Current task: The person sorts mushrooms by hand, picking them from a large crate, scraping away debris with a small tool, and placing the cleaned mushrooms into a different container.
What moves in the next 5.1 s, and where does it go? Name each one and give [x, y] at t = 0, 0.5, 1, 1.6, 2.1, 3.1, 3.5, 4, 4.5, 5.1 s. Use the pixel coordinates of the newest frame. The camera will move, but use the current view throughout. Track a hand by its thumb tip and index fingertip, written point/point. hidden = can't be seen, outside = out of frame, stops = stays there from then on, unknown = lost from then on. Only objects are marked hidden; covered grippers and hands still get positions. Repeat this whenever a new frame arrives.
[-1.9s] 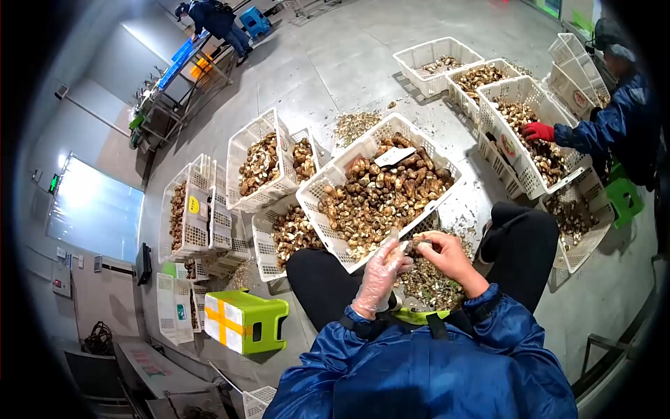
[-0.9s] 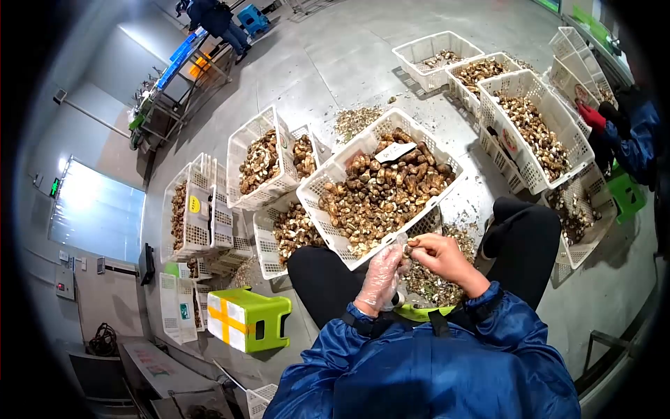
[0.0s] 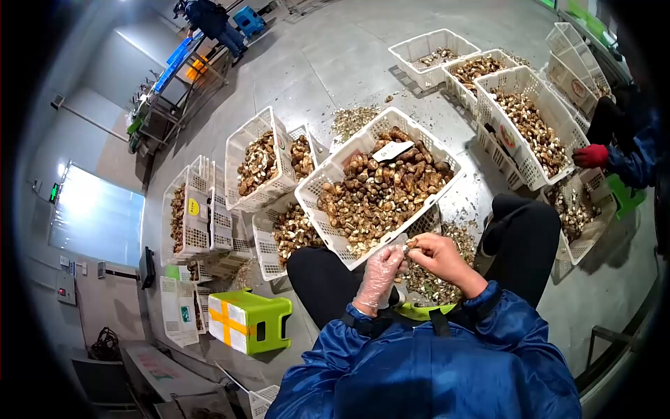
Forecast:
left hand: [402, 250]/[405, 252] [397, 249]/[402, 247] [393, 246]/[399, 235] [395, 249]/[400, 243] [400, 254]/[401, 255] [397, 246]/[405, 242] stops

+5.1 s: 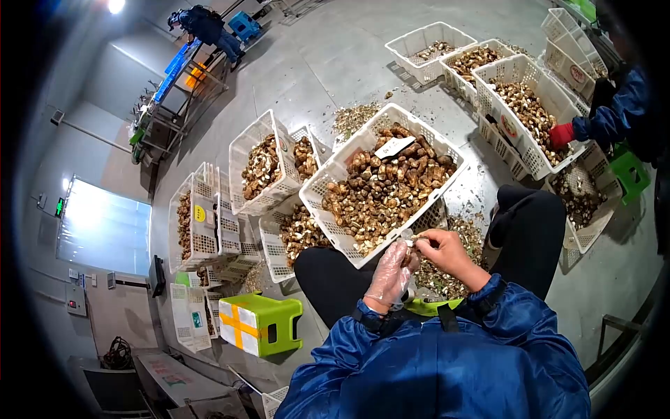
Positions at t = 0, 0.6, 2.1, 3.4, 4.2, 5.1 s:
left hand: [402, 242]/[407, 239] [397, 240]/[409, 235] [408, 252]/[405, 234] [411, 253]/[410, 235] [404, 243]/[402, 229] [405, 248]/[409, 241]

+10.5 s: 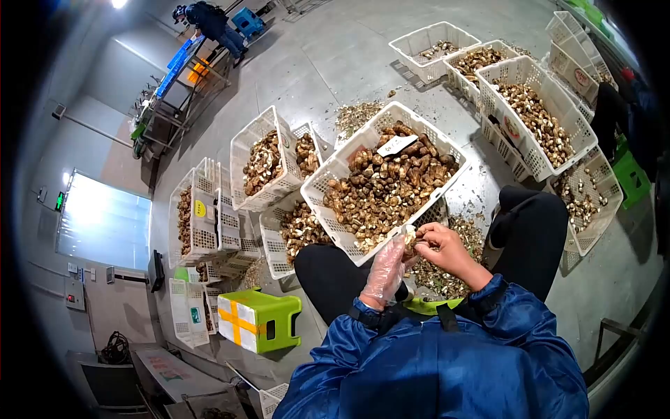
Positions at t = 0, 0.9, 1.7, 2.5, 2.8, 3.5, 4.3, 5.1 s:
brown and white mushroom: [409, 239] [411, 238] [406, 242] [413, 257] [411, 259] [392, 260] hidden hidden
small scraping knife: [416, 240] [417, 242] [424, 234] [422, 247] [423, 253] [415, 263] hidden hidden
left hand: [400, 241]/[407, 234] [406, 245]/[411, 238] [396, 242]/[402, 231] [404, 260]/[411, 255] [402, 261]/[408, 252] [387, 258]/[394, 256] [285, 170]/[295, 169] [353, 176]/[354, 172]
right hand: [418, 248]/[422, 244] [420, 248]/[422, 240] [430, 237]/[434, 239] [428, 251]/[427, 247] [427, 261]/[429, 256] [422, 268]/[427, 263] [418, 258]/[427, 257] [416, 256]/[424, 255]

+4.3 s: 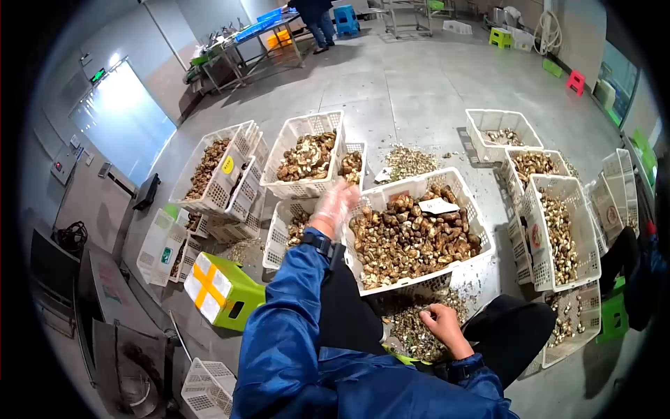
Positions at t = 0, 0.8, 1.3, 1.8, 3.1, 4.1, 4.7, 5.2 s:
brown and white mushroom: hidden hidden hidden [416, 268] [432, 299] [424, 302] stops
small scraping knife: hidden hidden hidden [428, 288] [439, 298] [429, 304] [433, 300] [428, 304]
left hand: [344, 181]/[352, 185] [391, 215]/[392, 211] [388, 212]/[388, 208] [405, 271]/[408, 267] [420, 303]/[429, 300] [419, 299]/[421, 304] [416, 295]/[424, 293] [418, 296]/[419, 297]
right hand: [422, 314]/[428, 315] [420, 311]/[426, 312] [419, 309]/[424, 310] [431, 296]/[432, 291] [443, 301]/[443, 295] [430, 308]/[431, 305] [436, 301]/[434, 296] [430, 307]/[429, 304]

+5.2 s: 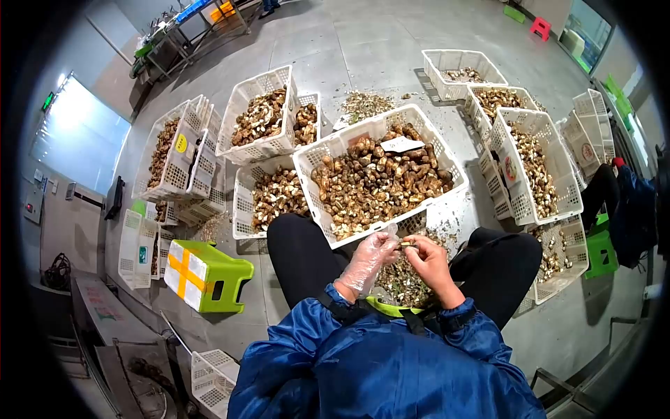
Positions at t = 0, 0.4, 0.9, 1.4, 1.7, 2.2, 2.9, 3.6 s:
small scraping knife: [405, 246] [409, 243] [409, 241] [411, 240] [404, 246] [409, 243] [405, 245] [420, 237]
left hand: [392, 239]/[395, 240] [388, 235]/[397, 229] [387, 233]/[398, 232] [393, 243]/[400, 241] [392, 241]/[399, 242] [392, 238]/[401, 245] [399, 251]/[398, 237] [398, 249]/[394, 233]
right hand: [408, 249]/[407, 246] [411, 248]/[408, 247] [414, 242]/[408, 240] [413, 244]/[411, 240] [408, 248]/[408, 246] [415, 244]/[411, 238] [412, 250]/[413, 247] [426, 243]/[427, 240]

